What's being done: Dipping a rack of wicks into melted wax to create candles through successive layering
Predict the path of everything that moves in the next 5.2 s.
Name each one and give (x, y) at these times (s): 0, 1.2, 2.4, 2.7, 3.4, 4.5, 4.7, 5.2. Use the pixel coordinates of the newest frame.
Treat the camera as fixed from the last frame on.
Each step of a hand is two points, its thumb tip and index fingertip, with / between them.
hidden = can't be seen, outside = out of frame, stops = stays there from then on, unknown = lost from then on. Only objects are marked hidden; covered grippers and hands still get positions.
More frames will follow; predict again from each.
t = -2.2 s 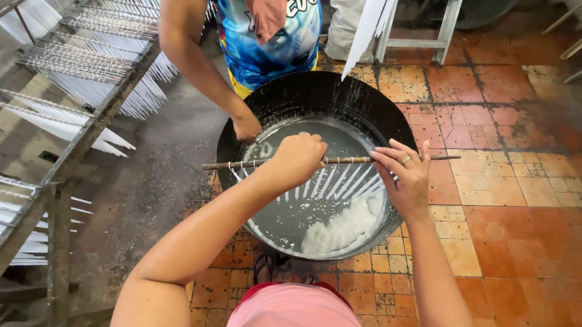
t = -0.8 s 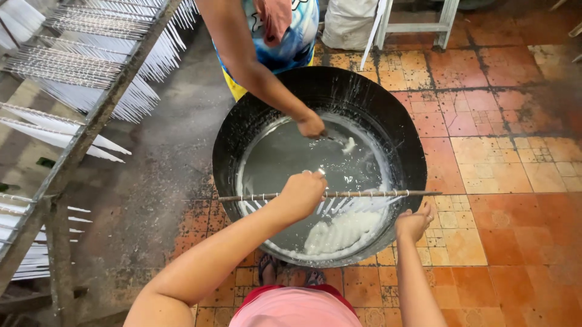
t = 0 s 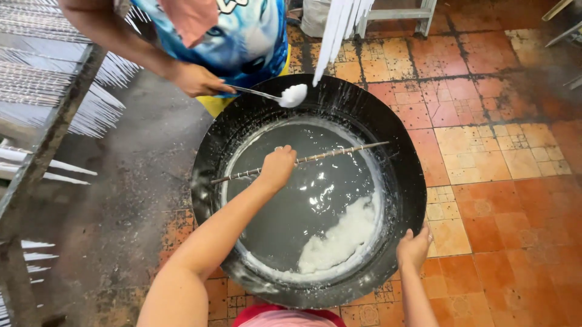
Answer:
wooden rod with hanging white candle wicks: (302, 161) (308, 192) (353, 215) (352, 207) (348, 198) (311, 164) (308, 176) (308, 195)
left hand: (281, 168)/(288, 163) (300, 196)/(297, 191) (330, 204)/(331, 212) (331, 199)/(330, 200) (326, 201)/(326, 195) (299, 170)/(295, 164) (299, 184)/(297, 178) (301, 201)/(298, 196)

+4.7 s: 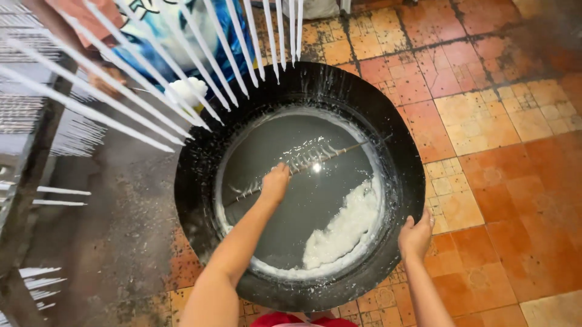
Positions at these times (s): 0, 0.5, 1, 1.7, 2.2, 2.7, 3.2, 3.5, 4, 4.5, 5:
wooden rod with hanging white candle wicks: (296, 170) (303, 188) (297, 179) (312, 173) (318, 192) (307, 197) (301, 193) (299, 184) (292, 171) (291, 165) (295, 194)
left hand: (289, 180)/(285, 174) (296, 196)/(292, 190) (290, 186)/(287, 180) (300, 181)/(291, 169) (326, 196)/(290, 179) (311, 200)/(276, 188) (302, 198)/(273, 187) (302, 191)/(268, 184) (304, 179)/(267, 167) (294, 176)/(264, 163) (286, 202)/(276, 199)
right hand: (410, 219)/(424, 209) (411, 215)/(424, 207) (409, 218)/(421, 207) (407, 214)/(416, 203) (407, 213)/(416, 201) (407, 214)/(415, 203) (405, 211)/(416, 197) (407, 213)/(416, 201) stops

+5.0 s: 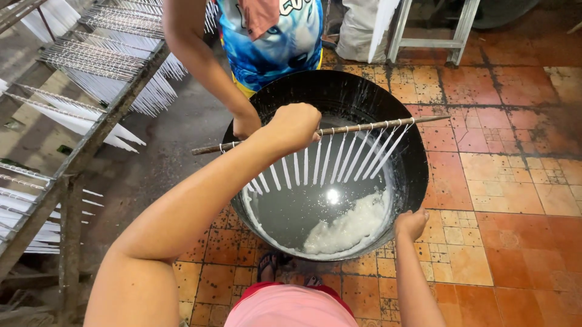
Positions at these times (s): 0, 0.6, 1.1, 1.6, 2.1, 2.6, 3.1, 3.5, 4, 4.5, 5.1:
wooden rod with hanging white candle wicks: (324, 134) (319, 143) (320, 145) (320, 146) (320, 151) (322, 164) (308, 134) (304, 169) (312, 183) (313, 179) (322, 154)
left hand: (316, 138)/(310, 135) (310, 149)/(306, 143) (311, 150)/(306, 144) (311, 151)/(306, 144) (313, 155)/(307, 150) (314, 168)/(311, 162) (300, 139)/(299, 131) (298, 171)/(301, 167) (302, 184)/(305, 182) (302, 181)/(305, 178) (313, 158)/(310, 151)

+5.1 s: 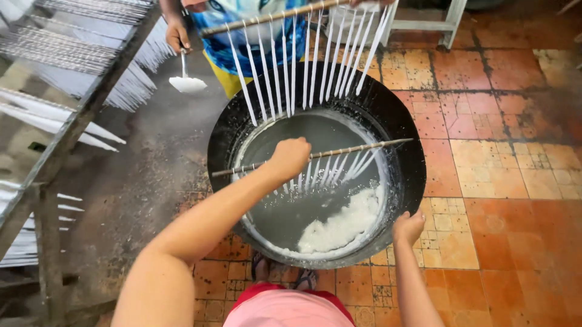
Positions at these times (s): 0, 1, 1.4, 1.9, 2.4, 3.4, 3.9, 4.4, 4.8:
wooden rod with hanging white candle wicks: (314, 157) (337, 124) (334, 127) (330, 122) (316, 141) (312, 170) (324, 155) (337, 162) (327, 169)
left hand: (305, 162)/(302, 154) (333, 132)/(313, 119) (337, 132)/(312, 123) (321, 127)/(313, 119) (307, 147)/(303, 138) (307, 175)/(303, 170) (315, 159)/(312, 151) (319, 154)/(317, 154) (305, 157)/(312, 163)
right hand: (408, 216)/(414, 211) (406, 212)/(411, 207) (405, 218)/(407, 212) (406, 219)/(413, 208) (406, 218)/(414, 212) (408, 218)/(417, 214) (406, 213)/(412, 210) (388, 227)/(418, 223) (361, 185)/(371, 165)

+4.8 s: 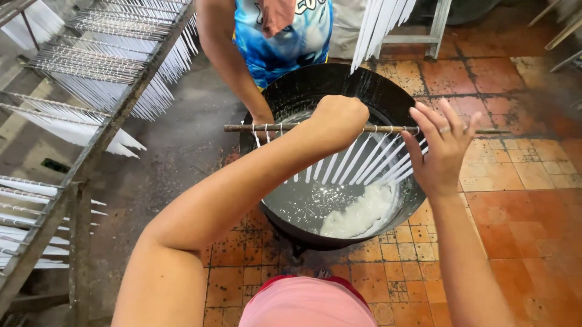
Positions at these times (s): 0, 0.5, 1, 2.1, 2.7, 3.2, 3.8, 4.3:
wooden rod with hanging white candle wicks: (367, 131) (370, 133) (388, 136) (374, 130) (350, 142) (329, 136) (324, 168) (329, 158)
left hand: (348, 122)/(353, 128) (357, 135)/(352, 124) (363, 144)/(356, 138) (356, 140)/(349, 137) (340, 148)/(335, 144) (317, 144)/(315, 140) (316, 175)/(314, 171) (319, 165)/(316, 161)
right hand: (404, 130)/(412, 112) (393, 136)/(394, 125) (406, 133)/(405, 126) (426, 174)/(446, 165) (429, 175)/(437, 164) (427, 177)/(436, 169) (428, 177)/(439, 170) (426, 179)/(435, 172)

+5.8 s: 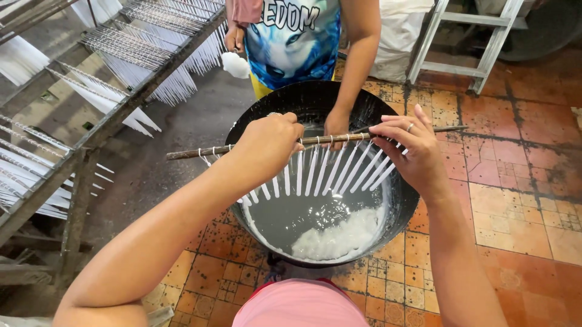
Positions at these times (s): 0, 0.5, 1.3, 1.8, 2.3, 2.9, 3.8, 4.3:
wooden rod with hanging white candle wicks: (318, 143) (323, 131) (313, 148) (312, 169) (317, 135) outside (361, 32) (365, 49)
left hand: (295, 147)/(292, 143) (299, 137)/(295, 133) (301, 154)/(297, 149) (303, 174)/(301, 170) (307, 140)/(304, 135) outside/(309, 2) (327, 12)/(343, 22) (333, 38)/(347, 48)
right hand: (372, 139)/(371, 131) (412, 132)/(427, 114) (406, 215)/(421, 205) (407, 212)/(421, 204) (408, 214)/(420, 205) (412, 213)/(422, 202) (315, 171)/(327, 200) (305, 154)/(316, 180)

